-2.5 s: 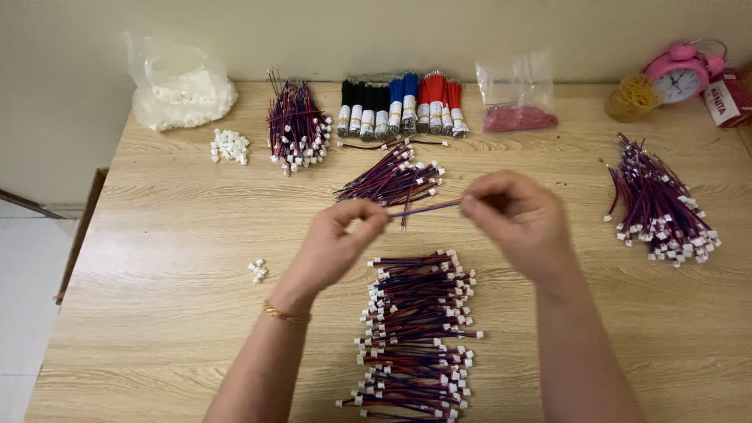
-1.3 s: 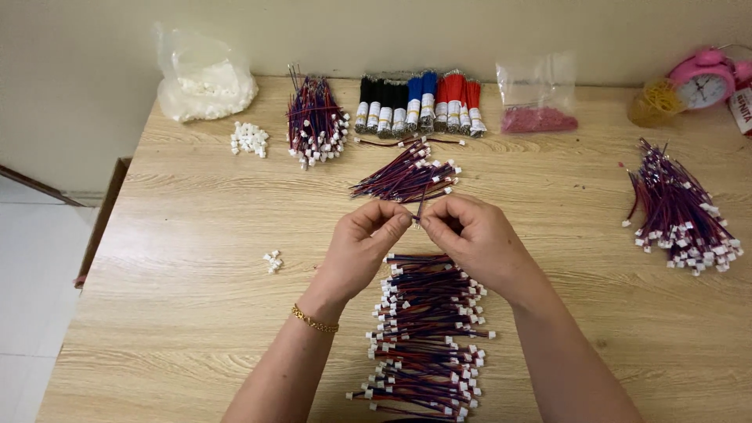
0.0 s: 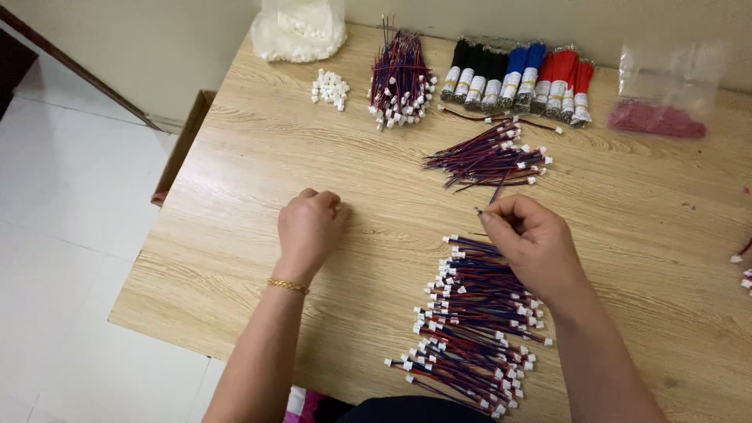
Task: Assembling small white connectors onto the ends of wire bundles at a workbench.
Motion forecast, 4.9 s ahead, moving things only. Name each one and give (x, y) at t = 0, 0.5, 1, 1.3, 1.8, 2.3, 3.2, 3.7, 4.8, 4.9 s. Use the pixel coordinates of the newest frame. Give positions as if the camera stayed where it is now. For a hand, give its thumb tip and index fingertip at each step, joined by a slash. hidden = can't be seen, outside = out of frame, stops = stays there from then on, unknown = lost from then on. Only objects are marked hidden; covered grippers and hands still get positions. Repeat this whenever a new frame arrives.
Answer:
red and blue wire set with white plug: (484, 215) (495, 220) (499, 223) (494, 222) (490, 222) (490, 224) (490, 214) (493, 216) (489, 223) (489, 222)
small white connector: hidden (398, 200) (487, 217) (485, 216) (482, 219) (481, 221) (481, 210) (479, 213) (481, 220) (481, 218)
left hand: (344, 213)/(336, 205) (399, 202)/(396, 196) (477, 211)/(481, 208) (472, 210)/(479, 209) (470, 212)/(477, 209) (471, 212)/(479, 209) (467, 201)/(475, 204) (468, 202)/(475, 204) (472, 213)/(478, 216) (474, 210)/(479, 212)
right hand: (486, 219)/(484, 217) (493, 226)/(497, 227) (504, 228)/(508, 227) (502, 226)/(506, 227) (496, 232)/(498, 235) (499, 229)/(501, 231) (504, 216)/(497, 213) (499, 219)/(507, 226) (497, 223)/(503, 231) (500, 220)/(503, 230)

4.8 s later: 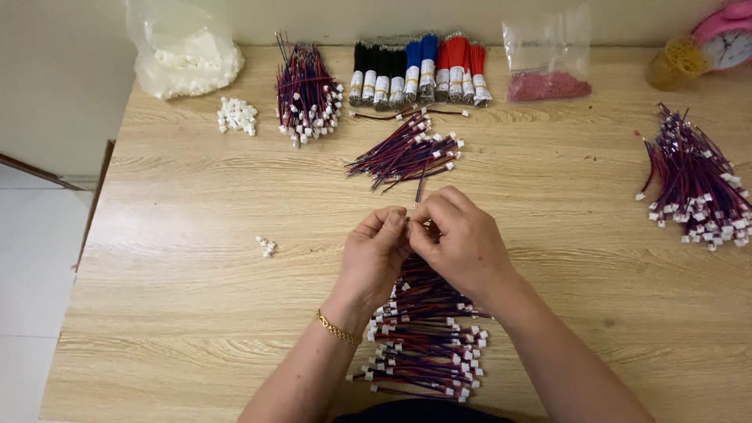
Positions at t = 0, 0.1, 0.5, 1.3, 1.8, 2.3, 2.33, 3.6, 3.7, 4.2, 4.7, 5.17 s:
red and blue wire set with white plug: (412, 220) (412, 218) (410, 217) (429, 235) (431, 235) (431, 235) (431, 235) (431, 235) (431, 235) (431, 235) (431, 235) hidden
red and blue wire set with white plug: hidden hidden hidden hidden (408, 150) (484, 128) (485, 127) (447, 188) (445, 190) (418, 201) (416, 199) (407, 204)
left hand: (395, 213)/(403, 214) (396, 210)/(403, 210) (395, 208)/(402, 210) (400, 246)/(398, 241) (425, 203)/(410, 183) (427, 190)/(405, 166) (426, 190)/(405, 167) (396, 202)/(404, 199) (393, 201)/(399, 202) (407, 206)/(411, 205) (399, 198)/(400, 199) (393, 204)/(394, 204)
right hand: (413, 220)/(419, 226) (414, 216)/(418, 226) (409, 212)/(413, 221) (441, 160)/(441, 153) (434, 145)/(433, 135) (514, 129)/(520, 113) (518, 131)/(524, 113) (497, 185)/(513, 158) (497, 185)/(509, 162) (427, 200)/(423, 201) (427, 203)/(428, 206) (414, 204)/(407, 199)

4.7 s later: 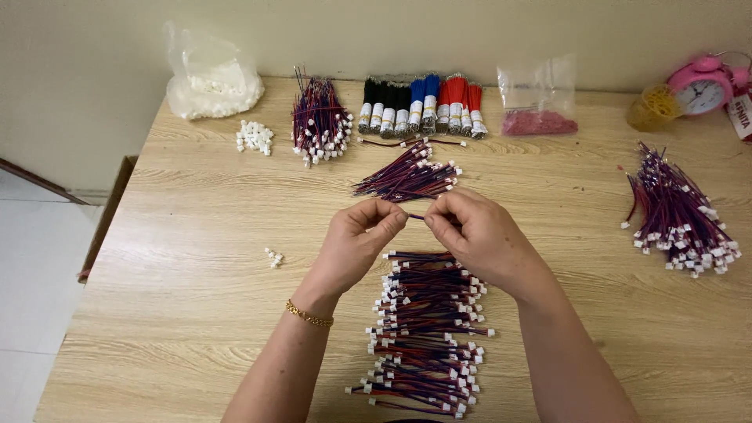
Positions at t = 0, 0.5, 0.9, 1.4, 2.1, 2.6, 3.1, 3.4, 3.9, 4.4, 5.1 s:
red and blue wire set with white plug: (419, 217) (411, 221) (420, 225) (423, 231) (426, 235) (422, 236) (415, 240) (418, 238) (417, 238) (416, 237) (418, 224)
small cluster of white connectors: (274, 257) (274, 257) (304, 250) (334, 242) hidden hidden hidden (336, 240) stops
left hand: (403, 216)/(404, 217) (399, 220)/(399, 220) (275, 259)/(261, 235) (344, 255)/(340, 230) (345, 236)/(343, 234) (353, 233)/(351, 230) (394, 229)/(398, 221) (396, 233)/(403, 225) (397, 234)/(404, 227) (404, 232)/(409, 226) (397, 219)/(404, 214)
right hand: (429, 221)/(430, 223) (418, 221)/(411, 217) (422, 228)/(420, 231) (424, 229)/(422, 231) (427, 238)/(427, 239) (423, 237)/(423, 239) (416, 246)/(419, 248) (421, 243)/(426, 244) (418, 242)/(424, 243) (415, 240)/(420, 243) (420, 230)/(423, 234)

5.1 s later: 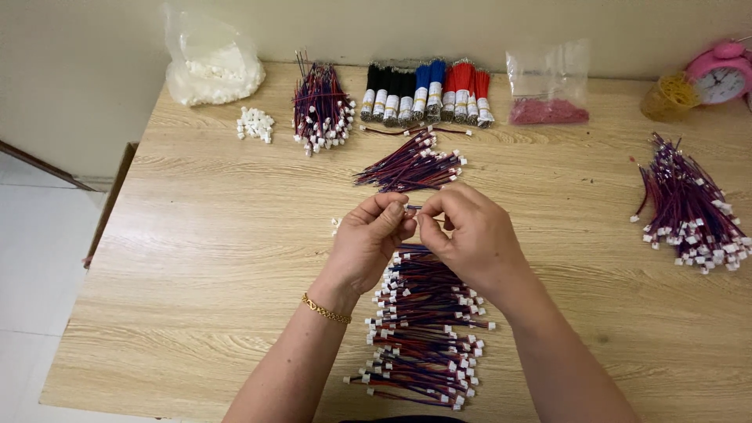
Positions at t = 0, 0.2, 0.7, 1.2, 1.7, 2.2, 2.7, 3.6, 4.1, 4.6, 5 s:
red and blue wire set with white plug: (418, 209) (418, 209) (420, 209) (420, 215) (433, 243) (427, 238) stops
red and blue wire set with white plug: hidden hidden hidden hidden (414, 189) (420, 184) (442, 198) (427, 213) (422, 210) (423, 207) (416, 197)
left hand: (397, 204)/(405, 200) (399, 204)/(405, 200) (401, 205)/(407, 200) (407, 211)/(411, 204) (401, 244)/(404, 242) (408, 216)/(404, 201) (421, 191)/(427, 177) (413, 216)/(417, 219) (412, 208)/(417, 213) (410, 203)/(415, 202) (403, 195)/(409, 199)
right hand: (419, 215)/(423, 219) (424, 212)/(430, 219) (432, 211)/(433, 218) (424, 215)/(428, 224) (467, 208)/(468, 201) (444, 195)/(448, 186) (470, 194)/(468, 181) (434, 208)/(433, 198) (437, 212)/(429, 221) (432, 214)/(433, 217) (426, 197)/(424, 199)

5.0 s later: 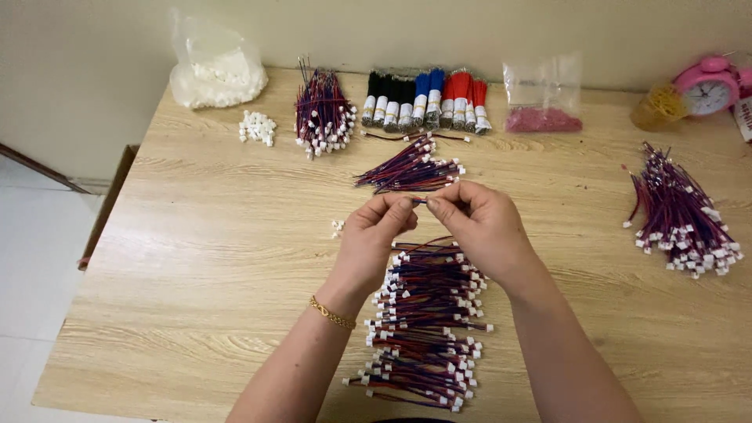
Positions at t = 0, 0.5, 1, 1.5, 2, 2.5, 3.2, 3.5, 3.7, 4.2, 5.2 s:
red and blue wire set with white plug: (422, 201) (419, 201) (420, 217) (432, 220) (415, 230) (422, 237) (418, 238) (419, 238) (420, 238) (419, 238) (420, 230)
left hand: (408, 200)/(414, 203) (403, 200)/(410, 203) (413, 214)/(418, 212) (323, 222)/(324, 209) (338, 242)/(333, 237) (402, 238)/(401, 225) (399, 238)/(402, 227) (401, 240)/(404, 229) (405, 238)/(406, 227) (404, 238)/(407, 227) (402, 231)/(406, 223)
right hand: (431, 201)/(429, 204) (430, 199)/(433, 188) (429, 218)/(423, 213) (437, 225)/(435, 223) (416, 235)/(419, 234) (423, 241)/(427, 242) (419, 243)/(423, 247) (421, 244)/(425, 247) (423, 242)/(428, 244) (420, 244)/(425, 246) (422, 235)/(428, 240)

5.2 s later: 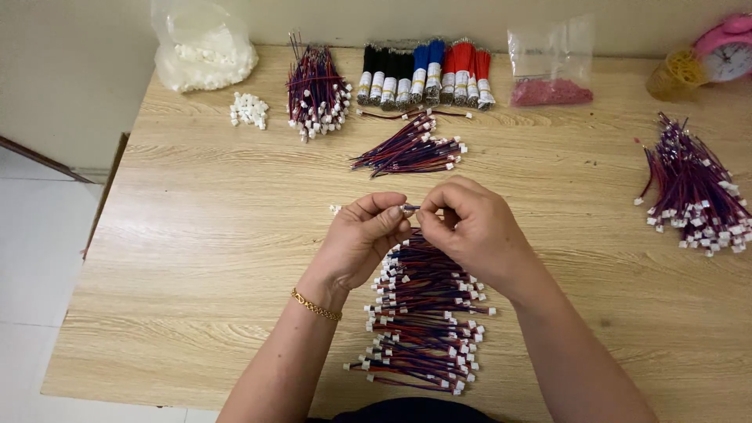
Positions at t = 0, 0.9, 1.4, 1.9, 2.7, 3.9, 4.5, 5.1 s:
red and blue wire set with white plug: (415, 209) (414, 222) (436, 219) (439, 219) (439, 219) hidden hidden hidden
red and blue wire set with white plug: hidden (414, 170) (417, 168) (436, 176) (446, 196) (422, 206) (415, 208) (413, 209)
small white connector: (403, 208) (408, 222) hidden hidden hidden hidden hidden hidden
left hand: (398, 210)/(402, 201) (406, 224)/(409, 215) (396, 229)/(402, 220) (414, 198)/(417, 175) (399, 207)/(406, 210) (407, 207)/(410, 206) (399, 206)/(405, 210) (399, 207)/(407, 208)
right hand: (417, 214)/(423, 218) (417, 228)/(423, 228) (443, 178)/(449, 167) (464, 182)/(466, 179) (494, 187)/(507, 172) (429, 216)/(434, 218) (421, 210)/(418, 206) (418, 211)/(423, 214)

